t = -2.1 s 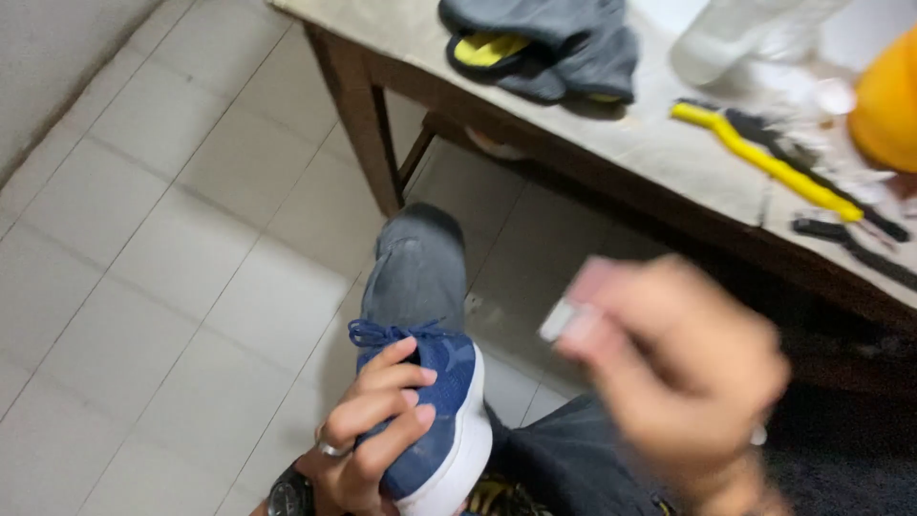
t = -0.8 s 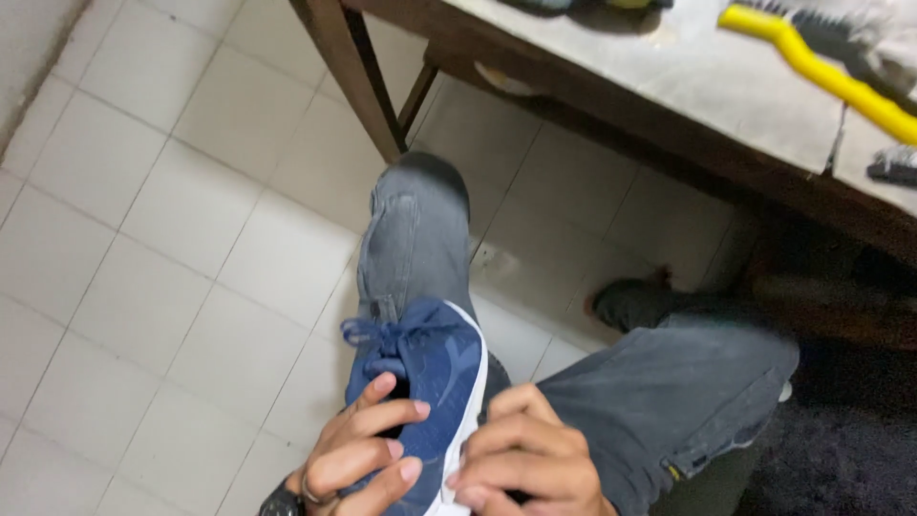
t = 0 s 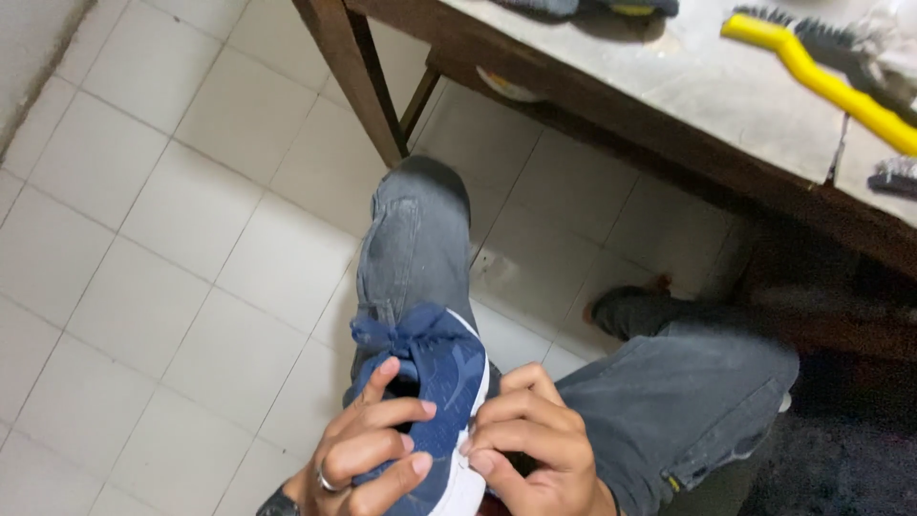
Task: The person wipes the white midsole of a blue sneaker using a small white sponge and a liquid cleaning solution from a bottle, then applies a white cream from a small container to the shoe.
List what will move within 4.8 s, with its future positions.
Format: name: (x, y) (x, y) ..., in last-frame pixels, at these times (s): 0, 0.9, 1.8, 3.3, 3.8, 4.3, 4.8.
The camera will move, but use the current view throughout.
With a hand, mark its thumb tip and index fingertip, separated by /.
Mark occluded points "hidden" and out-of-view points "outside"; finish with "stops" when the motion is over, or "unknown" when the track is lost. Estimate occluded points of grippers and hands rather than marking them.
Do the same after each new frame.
blue sneaker with white sole: (426, 406) (460, 397) (494, 388) (513, 350) (516, 351) (517, 357) (519, 362)
small white sponge: (466, 447) hidden (501, 467) (610, 373) (604, 390) (597, 408) (589, 427)
left hand: (415, 457)/(419, 466) outside/(494, 409) (555, 481)/(534, 384) (584, 429)/(582, 345) (578, 424)/(581, 346) (581, 429)/(581, 346) (570, 436)/(579, 355)
right hand: (470, 470)/(466, 468) (511, 467)/(508, 456) (533, 465)/(532, 461) (609, 405)/(607, 405) (605, 417)/(598, 416) (605, 416)/(598, 409) (614, 419)/(602, 407)

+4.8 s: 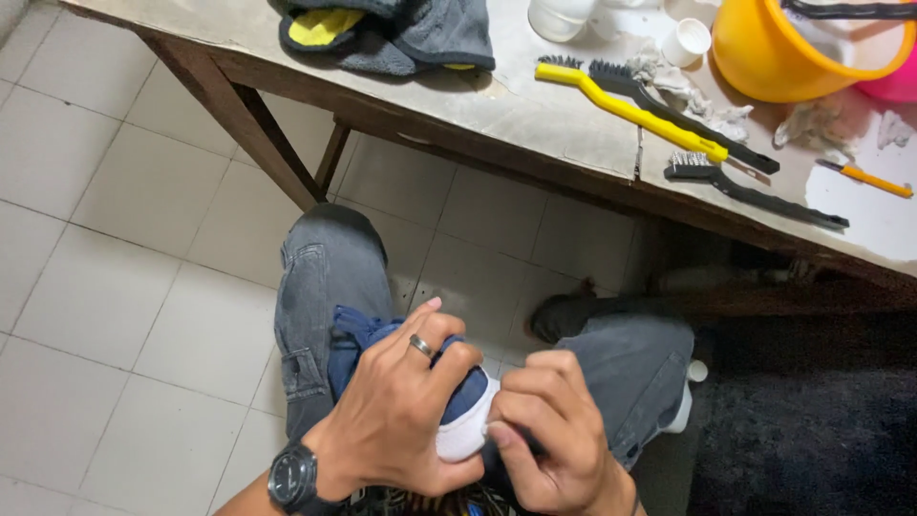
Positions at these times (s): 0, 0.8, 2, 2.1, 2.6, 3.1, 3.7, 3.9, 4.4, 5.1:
blue sneaker with white sole: (423, 380) (422, 378) (426, 368) (426, 374) (424, 370) (417, 374) (366, 441) (352, 458) (348, 460) (343, 468)
small white sponge: (489, 423) (489, 373) (487, 377) (492, 369) (483, 368) (486, 367) (462, 410) (421, 448) hidden hidden
left hand: (481, 438)/(472, 361) (467, 440)/(464, 360) (468, 421)/(449, 341) (468, 419)/(449, 338) (469, 416)/(446, 332) (462, 419)/(444, 337) (364, 507)/(374, 484) outside outside outside
right hand: (504, 410)/(500, 403) (500, 398)/(494, 398) (497, 388)/(492, 384) (493, 398)/(487, 400) (480, 410)/(471, 407) (482, 397)/(480, 400) (469, 413)/(464, 414) (432, 451)/(428, 448) (418, 512)/(411, 497) outside

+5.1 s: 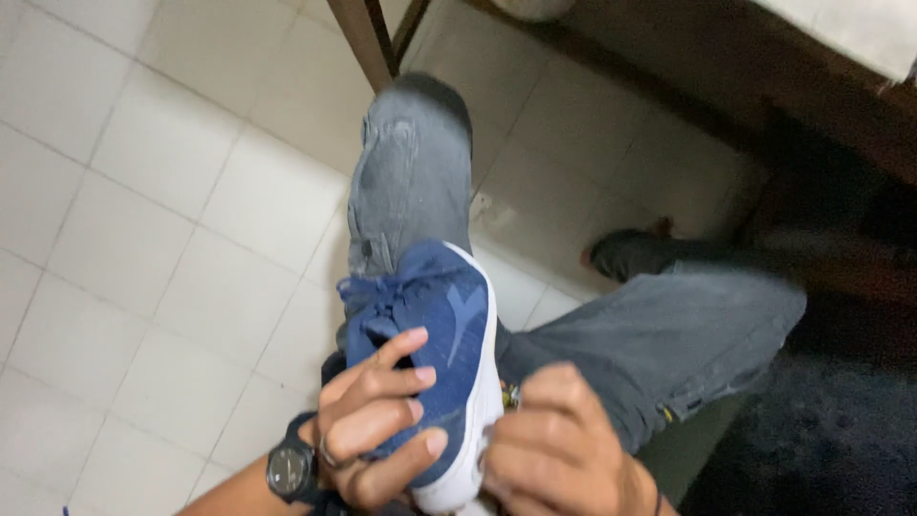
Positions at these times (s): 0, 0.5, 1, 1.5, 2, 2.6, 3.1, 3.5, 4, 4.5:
blue sneaker with white sole: (427, 370) (427, 370) (435, 364) (440, 365) stops
small white sponge: hidden hidden hidden (497, 388) hidden hidden hidden hidden hidden (507, 406)
left hand: (433, 473)/(434, 440) (436, 511)/(435, 439) (440, 483)/(443, 432) (445, 491)/(447, 424) (434, 502)/(447, 420) (446, 478)/(446, 425) (456, 503)/(451, 420) (449, 480)/(454, 421) (464, 489)/(463, 419) (463, 494)/(460, 422)
right hand: (510, 462)/(492, 447) (490, 458)/(485, 450) (506, 408)/(498, 410) (505, 393)/(493, 393) (507, 386)/(496, 387) (511, 408)/(501, 409) (510, 386)/(503, 391) (503, 448)/(491, 442) (500, 468)/(495, 451) (501, 416)/(506, 425)

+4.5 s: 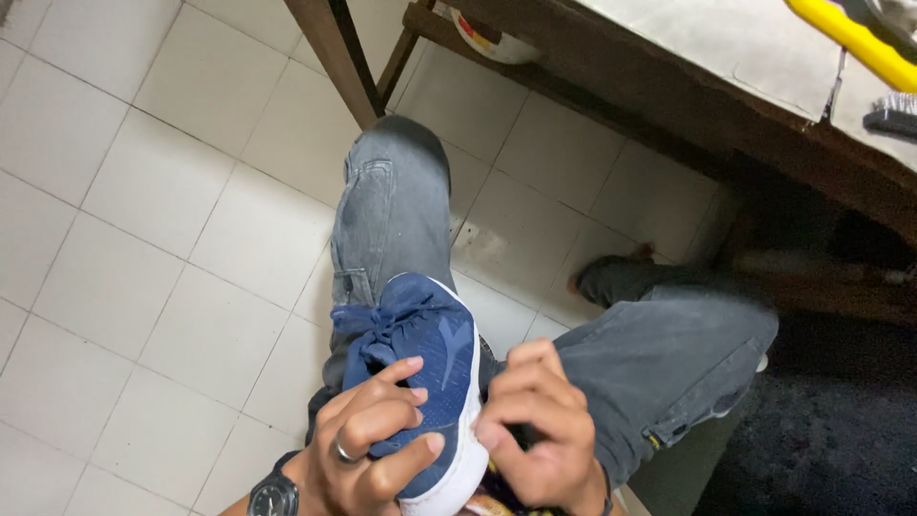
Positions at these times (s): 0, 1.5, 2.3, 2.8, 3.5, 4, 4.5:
blue sneaker with white sole: (417, 387) (409, 375) stops
small white sponge: (477, 426) (475, 333) (467, 351) (461, 364) (462, 379) (464, 390) hidden
left hand: outside/(432, 443) (407, 444)/(405, 442) (386, 450)/(389, 444) (386, 454)/(383, 444) (393, 451)/(385, 436) (393, 450)/(370, 432) (390, 449)/(383, 444)
right hand: (470, 436)/(478, 444) (476, 347)/(475, 358) (474, 346)/(477, 364) (468, 363)/(466, 376) (474, 361)/(470, 363) (470, 381)/(464, 383) (471, 382)/(465, 389)

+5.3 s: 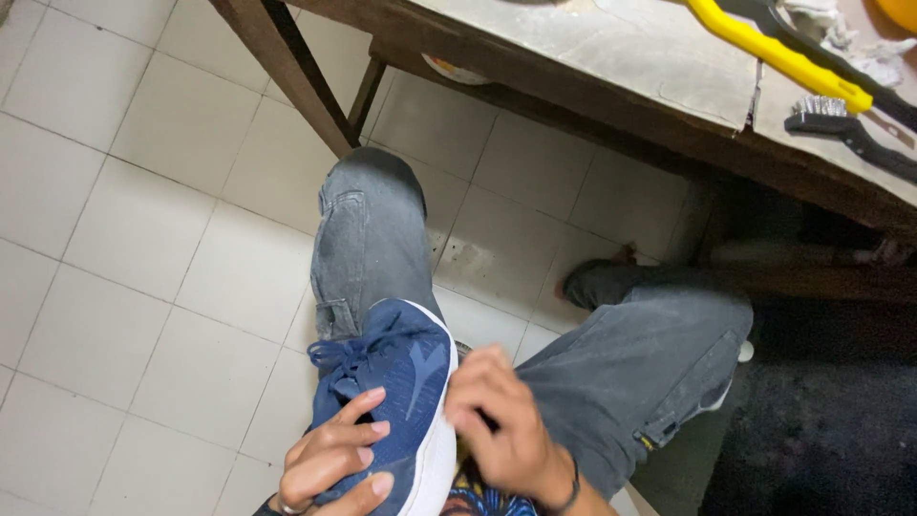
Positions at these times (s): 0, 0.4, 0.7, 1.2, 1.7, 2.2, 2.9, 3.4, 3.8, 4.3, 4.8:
blue sneaker with white sole: (391, 407) (388, 413) (387, 413) (410, 408) (485, 348) (487, 344) (446, 345) (454, 316) (479, 288) (475, 288) (450, 358)
small white sponge: hidden hidden hidden (530, 360) (566, 354) (543, 395) (660, 334) (660, 300) outside hidden hidden
left hand: (383, 487)/(367, 468) (381, 485)/(377, 473) (385, 489)/(387, 476) (458, 484)/(423, 392) (515, 416)/(545, 323) (532, 412)/(564, 319) (482, 264)/(494, 219) (467, 244)/(507, 262) (470, 259)/(509, 281) (465, 259)/(508, 281) (467, 240)/(504, 285)
right hand: (455, 412)/(448, 418) (449, 410)/(443, 414) (451, 415)/(444, 420) (537, 352)/(524, 356) (573, 370)/(562, 371) (563, 383)/(563, 387) (685, 329)/(667, 324) (666, 317)/(715, 297) unknown

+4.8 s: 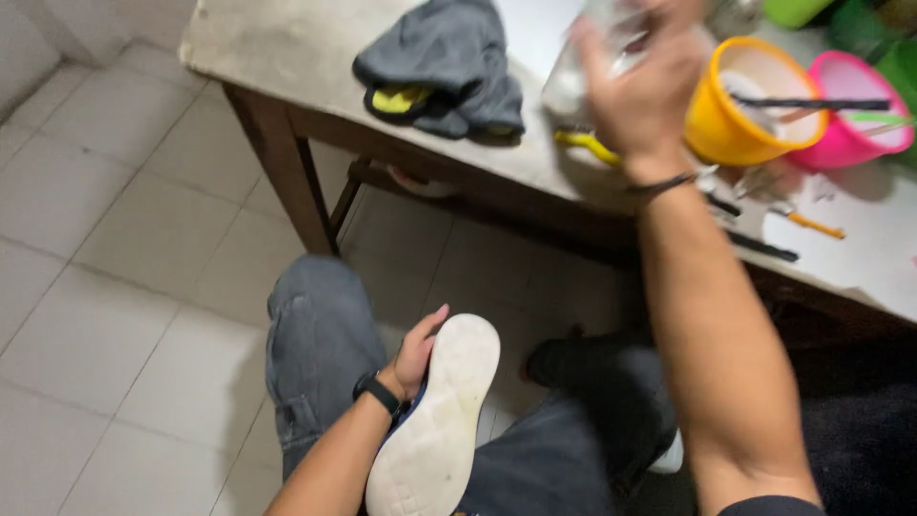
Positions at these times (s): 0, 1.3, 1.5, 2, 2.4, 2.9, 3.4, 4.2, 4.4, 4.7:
blue sneaker with white sole: (437, 420) (443, 444) (457, 459) (461, 471) (457, 470) (455, 472) stops
clear plastic bottle of cleaning solution: (585, 64) (560, 113) hidden hidden hidden hidden hidden hidden hidden hidden
left hand: (446, 312)/(480, 348) (481, 347)/(499, 347) (508, 361)/(519, 379) (521, 370)/(525, 395) (518, 372)/(508, 396) (516, 369)/(505, 394) (517, 372)/(506, 395) (520, 370)/(514, 398) (520, 374)/(520, 399) (522, 375)/(525, 394)
right hand: (598, 16)/outside (620, 189)/(620, 204) (545, 360)/(541, 358) (527, 416)/(522, 412) (531, 398)/(523, 397) (526, 400)/(521, 401) (516, 408)/(515, 408) (524, 403)/(517, 401) (516, 400)/(511, 398) (504, 406)/(504, 407)

